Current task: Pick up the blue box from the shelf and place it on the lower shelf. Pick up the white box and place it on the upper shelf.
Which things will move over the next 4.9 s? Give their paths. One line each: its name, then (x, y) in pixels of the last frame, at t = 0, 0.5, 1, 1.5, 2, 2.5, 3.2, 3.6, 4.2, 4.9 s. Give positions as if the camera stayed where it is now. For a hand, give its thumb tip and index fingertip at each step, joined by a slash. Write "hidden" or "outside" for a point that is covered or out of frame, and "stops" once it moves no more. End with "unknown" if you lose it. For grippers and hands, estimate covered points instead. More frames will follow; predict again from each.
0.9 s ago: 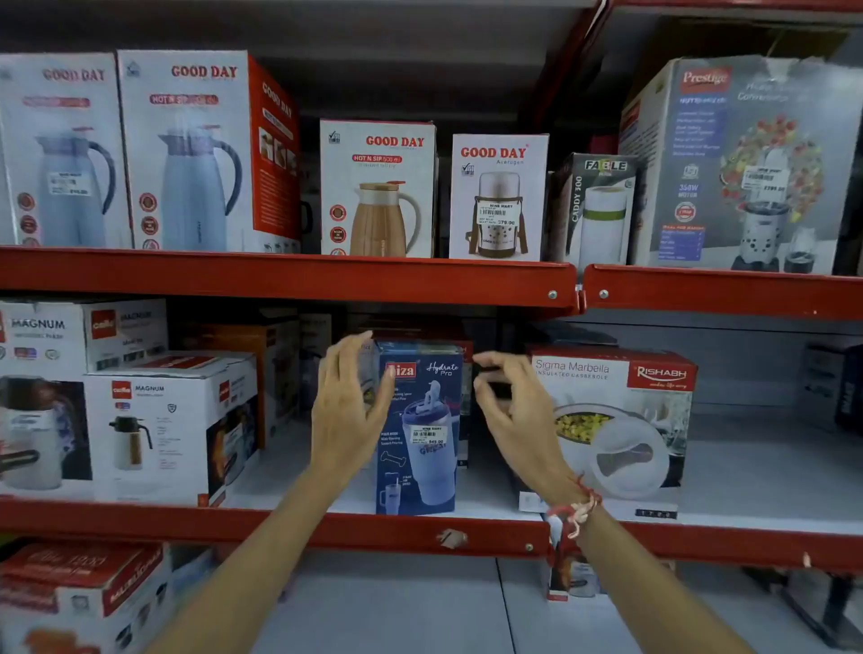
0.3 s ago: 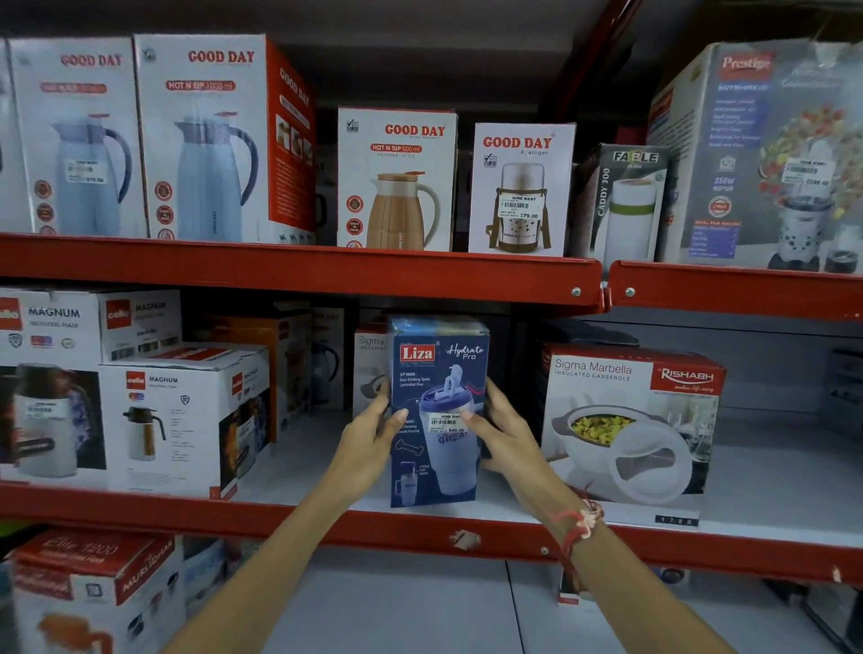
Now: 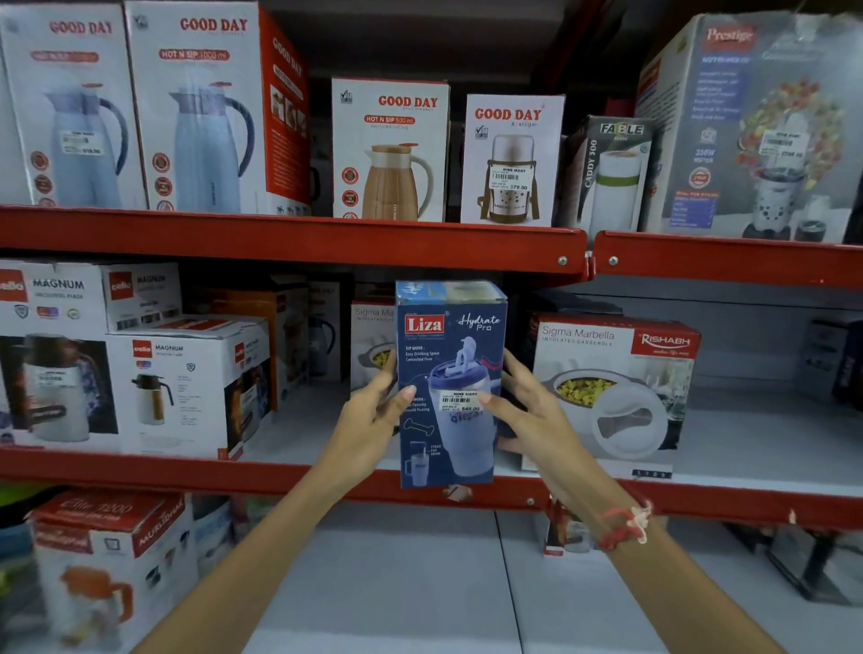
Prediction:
blue Liza tumbler box: (449, 387) (499, 494) (526, 637) (509, 627) (513, 643) (506, 642) stops
white Rishabh casserole box: (611, 398) (611, 398) (611, 398) (611, 398) (611, 398) (611, 398) (605, 395) (601, 400) (530, 447) (416, 384)
left hand: (414, 390)/(419, 353) (450, 495)/(443, 436) outside/(468, 581) outside/(460, 600) outside/(467, 617) (499, 517)/(491, 488) (538, 390)/(524, 361) (512, 396)/(509, 358) (391, 458)/(386, 395) (337, 391)/(330, 355)
right hand: (474, 394)/(489, 343) (542, 514)/(553, 443) outside/(569, 604) outside/(541, 605) outside/(544, 606) (612, 511)/(602, 481) (664, 391)/(665, 376) (682, 415)/(695, 367) (682, 501)/(676, 401) (487, 417)/(503, 365)

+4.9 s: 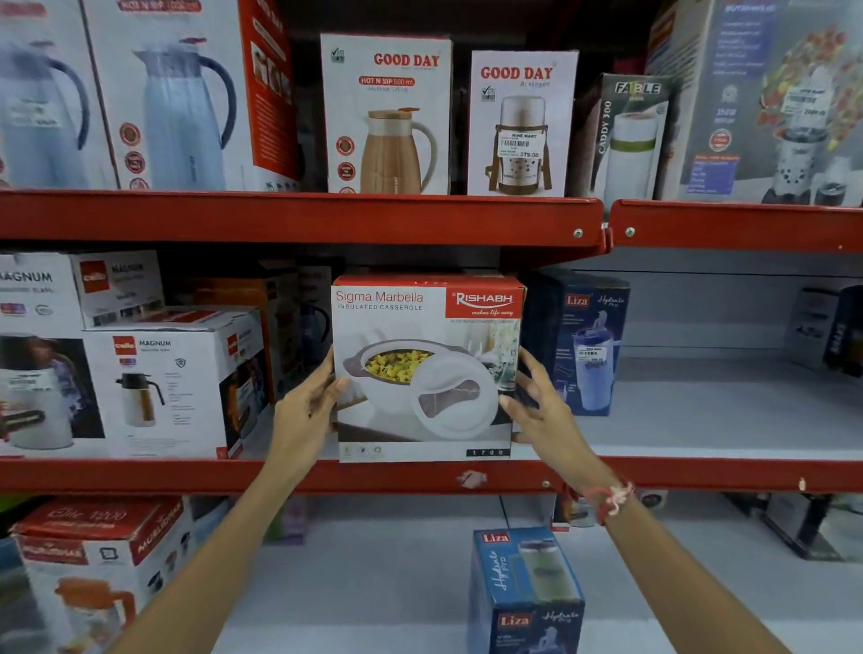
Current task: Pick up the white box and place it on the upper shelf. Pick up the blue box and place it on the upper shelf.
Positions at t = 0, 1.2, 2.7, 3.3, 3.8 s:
blue Liza tumbler box: (526, 600) (526, 600) (618, 487) (649, 379) (629, 369)
left hand: (343, 380)/(332, 343) (366, 464)/(369, 440) (553, 494)/(544, 422) (597, 383)/(581, 332) (600, 353)/(581, 324)
right hand: (500, 400)/(515, 345) (527, 466)/(522, 451) (716, 467)/(679, 414) (721, 356)/(703, 327) (673, 334)/(666, 323)

